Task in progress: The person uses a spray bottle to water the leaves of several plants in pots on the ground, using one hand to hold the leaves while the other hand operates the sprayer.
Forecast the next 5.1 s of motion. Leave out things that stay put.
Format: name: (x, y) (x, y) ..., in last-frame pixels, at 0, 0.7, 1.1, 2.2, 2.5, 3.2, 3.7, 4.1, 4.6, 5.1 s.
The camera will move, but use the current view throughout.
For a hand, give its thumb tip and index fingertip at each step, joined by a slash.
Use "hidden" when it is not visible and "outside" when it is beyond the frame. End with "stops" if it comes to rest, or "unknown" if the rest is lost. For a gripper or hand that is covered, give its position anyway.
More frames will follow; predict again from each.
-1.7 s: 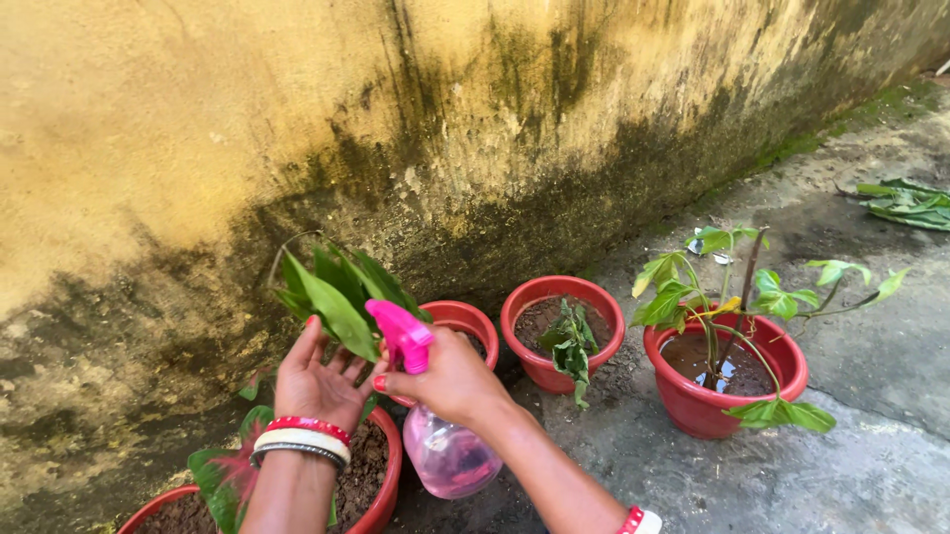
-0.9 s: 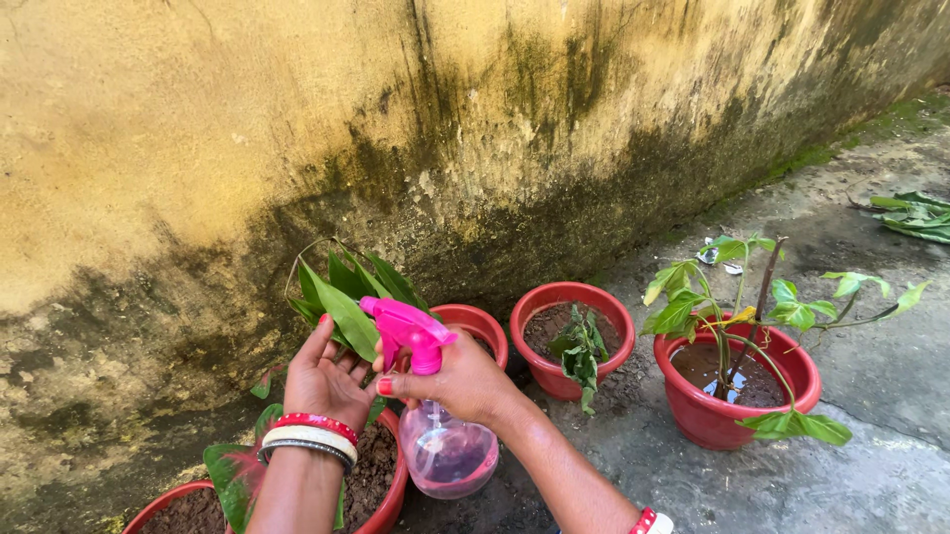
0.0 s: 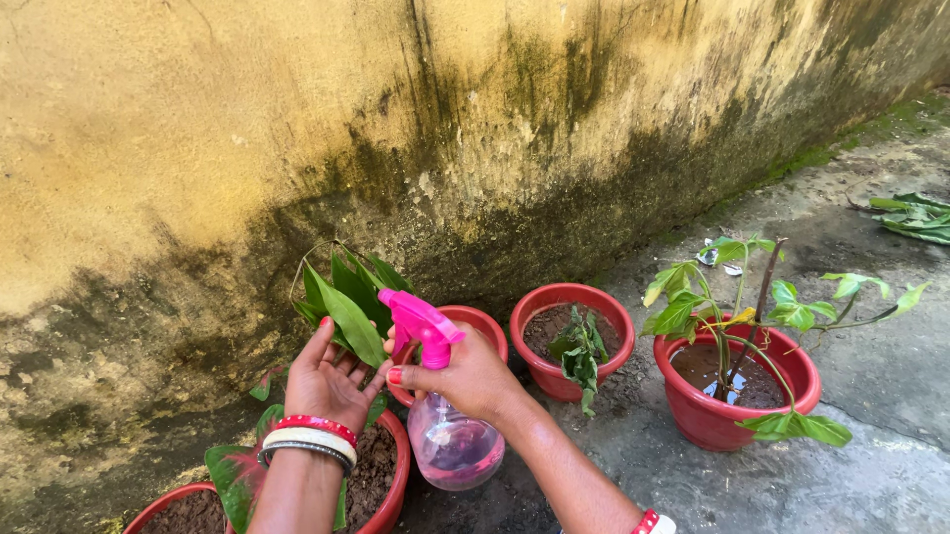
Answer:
left hand: (325, 319)/(356, 318) (318, 320)/(349, 319) (312, 320)/(342, 319) (310, 322)/(339, 319) (310, 320)/(338, 320) (311, 319)/(343, 317) (310, 319)/(341, 318) (308, 320)/(339, 318) (304, 331)/(330, 325) (303, 351)/(310, 352)
right hand: (393, 377)/(391, 335) (389, 399)/(389, 369) (389, 391)/(390, 362) (388, 403)/(388, 364) (388, 403)/(387, 365) (394, 392)/(392, 347) (392, 392)/(389, 353) (398, 388)/(397, 356) (418, 366)/(429, 353) (409, 366)/(414, 338)

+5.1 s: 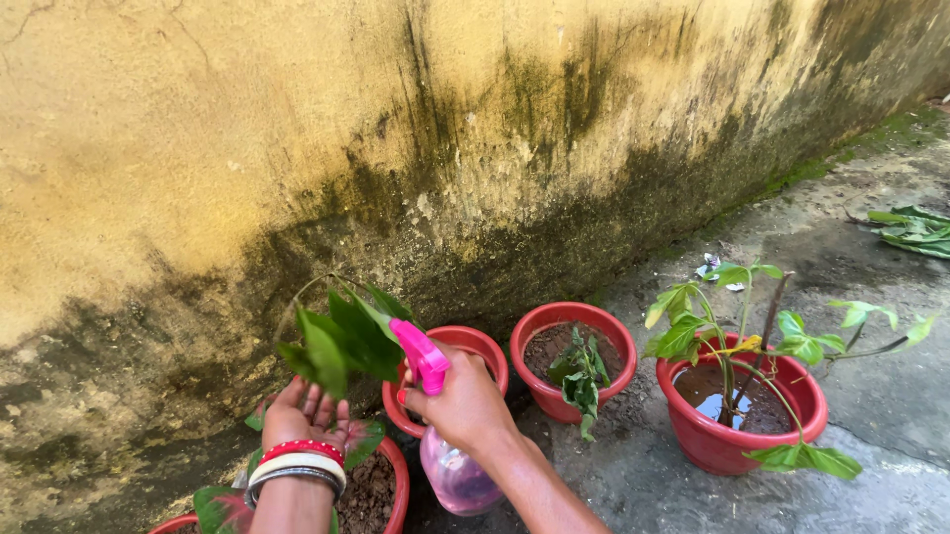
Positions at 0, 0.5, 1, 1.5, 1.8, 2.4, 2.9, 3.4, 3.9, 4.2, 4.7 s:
pink spray bottle: (453, 457) (455, 456) (454, 466) (453, 464) (453, 471) (454, 476) (448, 469) (464, 479) (471, 479) (477, 479) (481, 479)
left hand: (295, 378)/(303, 378) (380, 383)/(388, 379) (324, 355)/(301, 351) (343, 346)/(335, 340) (342, 343)/(347, 329) (338, 344)/(361, 335) (353, 352)/(376, 348) (331, 350)/(357, 341) (326, 347)/(354, 341) (350, 351)/(378, 357) (350, 354)/(367, 363)
right hand: (403, 398)/(409, 368) (410, 393)/(419, 360) (408, 408)/(416, 373) (406, 411)/(412, 377) (403, 422)/(410, 387) (399, 419)/(410, 387) (399, 412)/(401, 361) (405, 431)/(415, 401) (416, 433)/(424, 400) (420, 433)/(427, 391) (422, 432)/(428, 385)

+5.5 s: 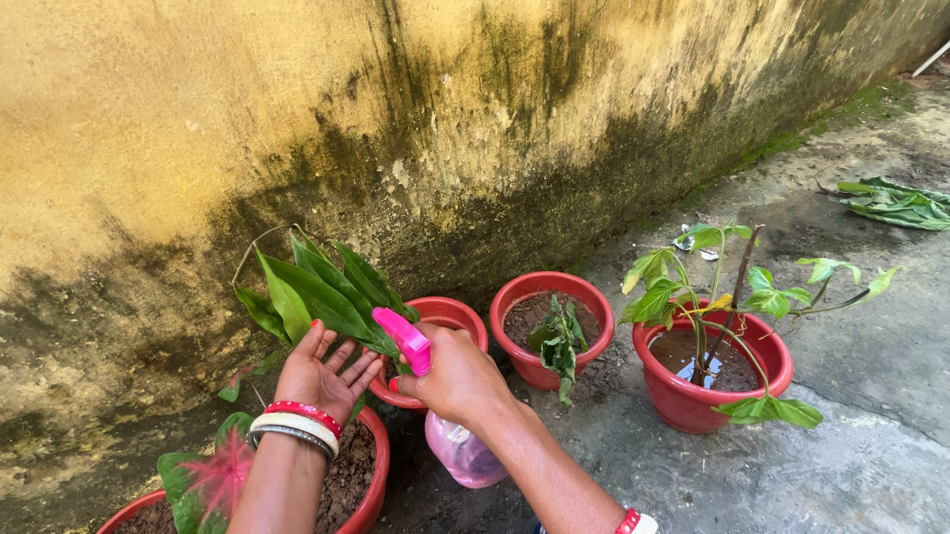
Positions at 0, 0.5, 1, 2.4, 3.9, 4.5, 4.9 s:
pink spray bottle: (456, 435) (454, 429) (455, 424) (468, 423) (524, 522) (510, 461) (544, 453)
left hand: (317, 320)/(339, 329) (319, 319)/(345, 326) (319, 321)/(344, 327) (295, 320)/(321, 322) (401, 357)/(399, 346) (370, 352)/(381, 354) (373, 365)/(391, 359)
right hand: (397, 392)/(406, 351) (399, 386)/(408, 356) (399, 387)/(404, 356) (414, 377)/(419, 352) (457, 464)/(445, 405) (450, 414)/(454, 379) (483, 403)/(487, 378)

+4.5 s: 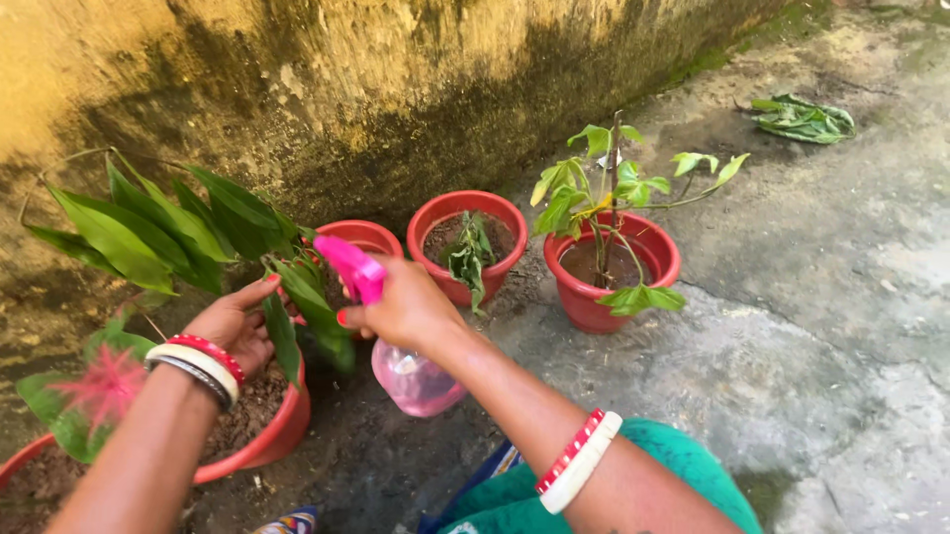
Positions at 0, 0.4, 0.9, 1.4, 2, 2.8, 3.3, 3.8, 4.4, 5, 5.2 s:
pink spray bottle: (408, 363) (440, 354) (425, 378) (431, 373) (429, 372) (428, 369) (435, 367) stops
left hand: (274, 278)/(289, 282) (277, 290)/(297, 284) (293, 305)/(318, 297) (283, 297)/(308, 291) (274, 277)/(308, 273) (268, 278)/(311, 283) (268, 278)/(286, 267) (318, 317)/(271, 272) (298, 310)/(261, 286) (264, 294)/(289, 289) (258, 292)/(288, 287)
right hand: (346, 323)/(351, 293) (379, 312)/(385, 290) (355, 347)/(353, 307) (369, 343)/(369, 304) (366, 337)/(357, 300) (367, 329)/(357, 289) (383, 324)/(368, 295) (385, 329)/(371, 302) (387, 338)/(372, 309) (380, 338)/(364, 298) (379, 333)/(364, 292)

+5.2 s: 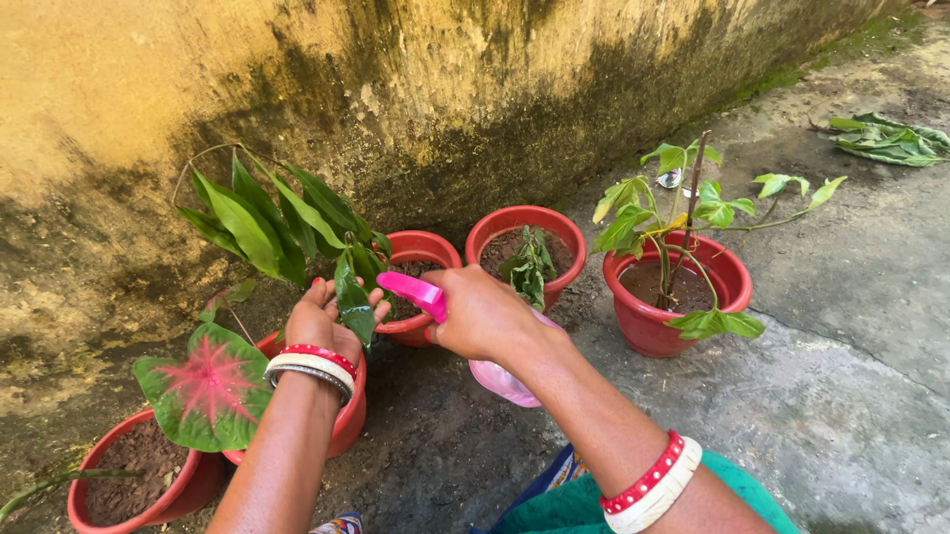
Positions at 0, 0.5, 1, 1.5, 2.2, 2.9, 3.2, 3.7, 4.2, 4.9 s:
left hand: (318, 282)/(346, 279) (317, 274)/(351, 272) (332, 285)/(344, 284) (365, 286)/(366, 278) (397, 282)/(378, 269) (366, 284)/(365, 257) (364, 283)/(368, 255) (360, 281)/(366, 257) (394, 289)/(399, 268) (380, 265)/(372, 244)
right hand: (434, 330)/(420, 288) (433, 338)/(425, 297) (435, 321)/(429, 289) (438, 318)/(434, 281) (432, 324)/(433, 292) (430, 329)/(429, 289) (426, 330)/(431, 296) (427, 335)/(425, 291) (442, 333)/(442, 290) (440, 329)/(437, 282)

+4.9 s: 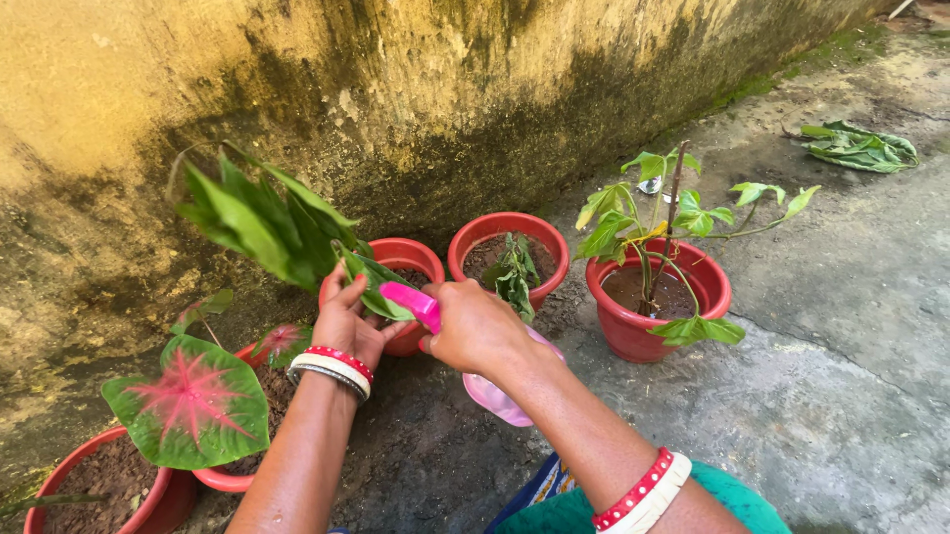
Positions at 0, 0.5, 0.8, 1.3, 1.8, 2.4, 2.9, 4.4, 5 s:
pink spray bottle: (484, 386) (488, 382) (496, 377) (495, 375) (490, 378) (515, 396) (472, 390) (457, 309) (460, 318)
red pot with long-leaved plant: (390, 288) (390, 288) (390, 288) (390, 288) (390, 288) (390, 288) (378, 324) (397, 209) (377, 206)
left hand: (361, 280)/(353, 257) (346, 274)/(342, 256) (326, 271)/(319, 253) (308, 272)/(297, 257) (327, 270)/(345, 253) (367, 396)/(376, 390) (423, 441)/(411, 410) (396, 364)/(402, 342) (415, 361)/(413, 340)
right hand: (425, 347)/(421, 298) (432, 345)/(433, 302) (439, 341)/(446, 298) (437, 337)/(438, 301) (436, 334)/(430, 301) (466, 353)/(476, 315) (455, 415)/(455, 357) (442, 319)/(442, 283) (442, 329)/(445, 292)

